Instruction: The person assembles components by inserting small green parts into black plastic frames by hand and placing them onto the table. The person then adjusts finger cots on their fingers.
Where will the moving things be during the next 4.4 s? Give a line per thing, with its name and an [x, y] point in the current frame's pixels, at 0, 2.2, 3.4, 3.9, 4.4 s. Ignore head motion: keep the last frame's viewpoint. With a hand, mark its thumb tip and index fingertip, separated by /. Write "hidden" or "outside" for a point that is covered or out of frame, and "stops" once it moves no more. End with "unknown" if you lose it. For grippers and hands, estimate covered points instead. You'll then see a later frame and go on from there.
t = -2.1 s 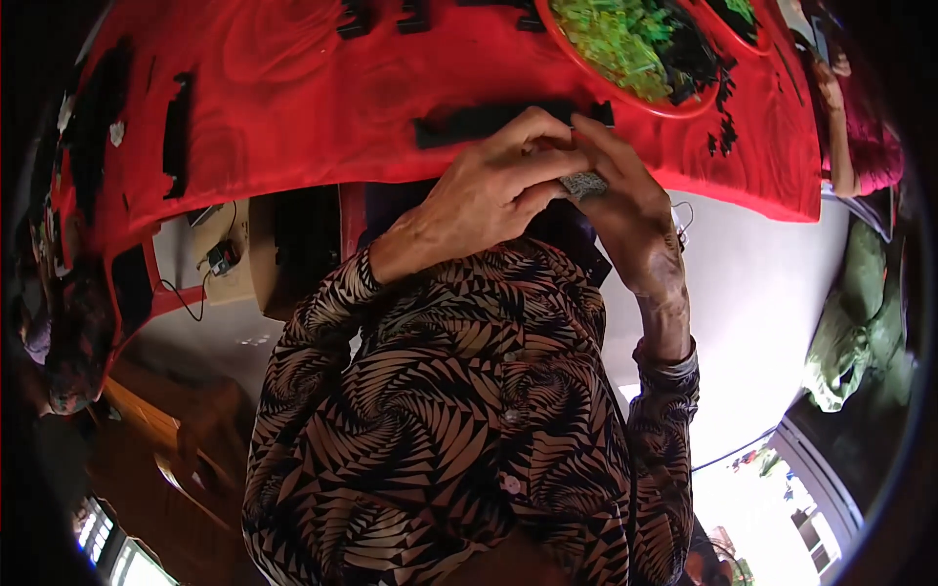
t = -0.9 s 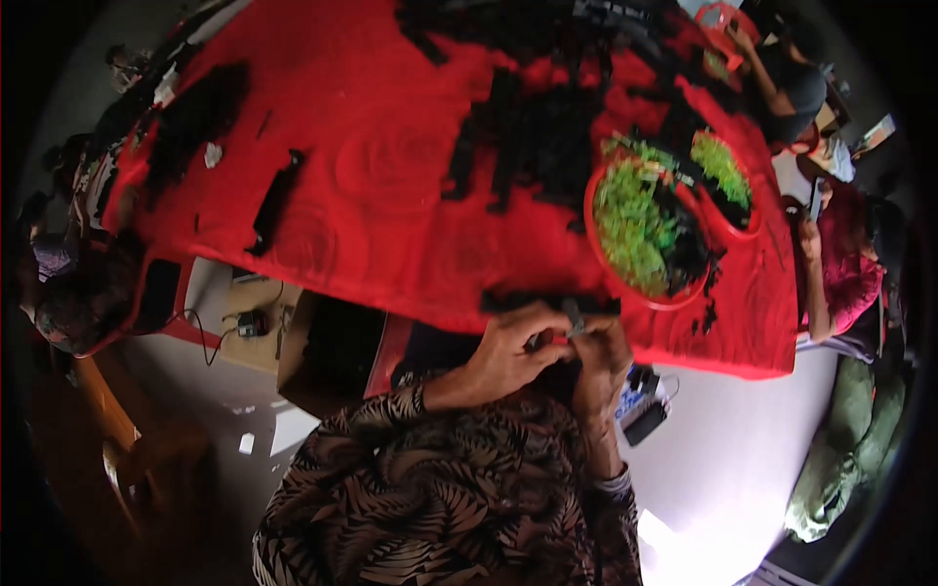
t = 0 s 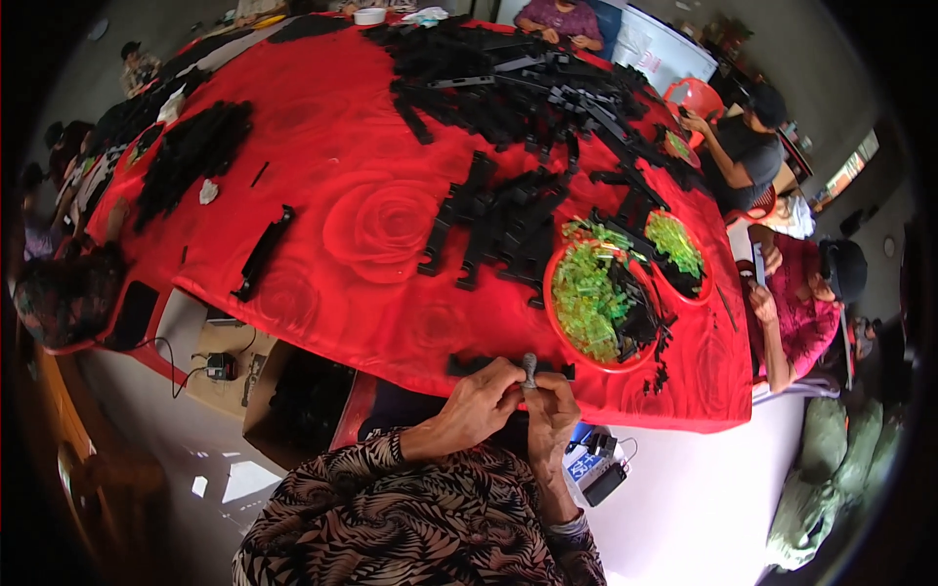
grey knitted finger cot: hidden hidden [492, 396] [511, 408] [503, 385]
right hand: [526, 389]/[532, 384] [516, 363]/[480, 337] [507, 369]/[536, 332] [561, 371]/[570, 347] [512, 423]/[529, 399]

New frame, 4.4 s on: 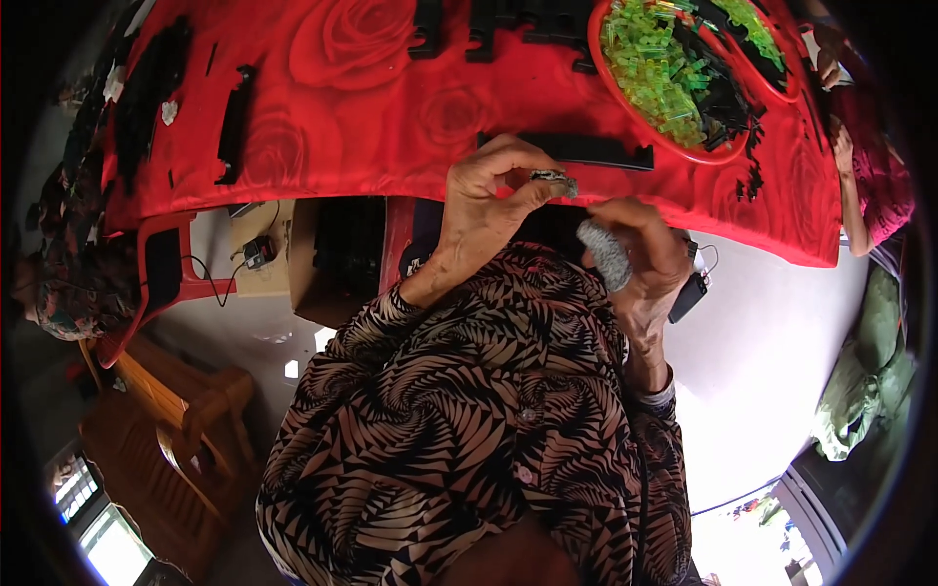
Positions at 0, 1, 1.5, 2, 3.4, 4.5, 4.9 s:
grey knitted finger cot: [554, 180] [575, 184] [569, 156] [563, 143] [577, 182] [591, 171] [585, 156]
left hand: [557, 188]/[559, 166] [564, 187]/[574, 177] [559, 182]/[575, 170] [552, 172]/[556, 164] [574, 195]/[592, 160] [567, 206]/[574, 197] [563, 189]/[555, 185]
right hand: [572, 236]/[594, 200] [588, 222]/[595, 190] [590, 219]/[587, 168] [592, 252]/[553, 134] [629, 295]/[524, 211] [667, 209]/[586, 155] [666, 209]/[570, 151]

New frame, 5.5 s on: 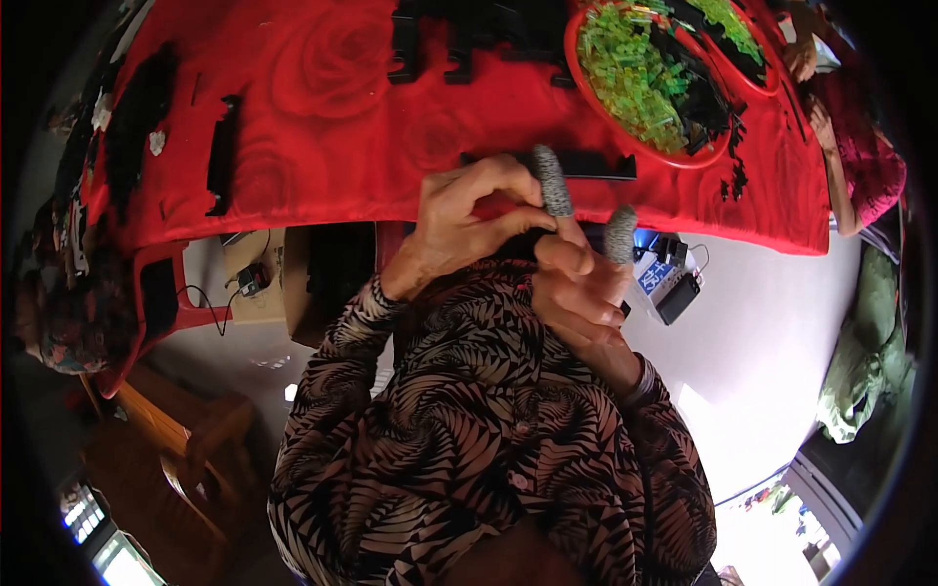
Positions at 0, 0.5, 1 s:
grey knitted finger cot: [551, 180] [534, 170] [478, 232]
left hand: [548, 219]/[533, 190] [507, 217]/[506, 211] [482, 239]/[470, 222]
right hand: [630, 211]/[544, 164] [603, 233]/[504, 150] [534, 368]/[405, 236]

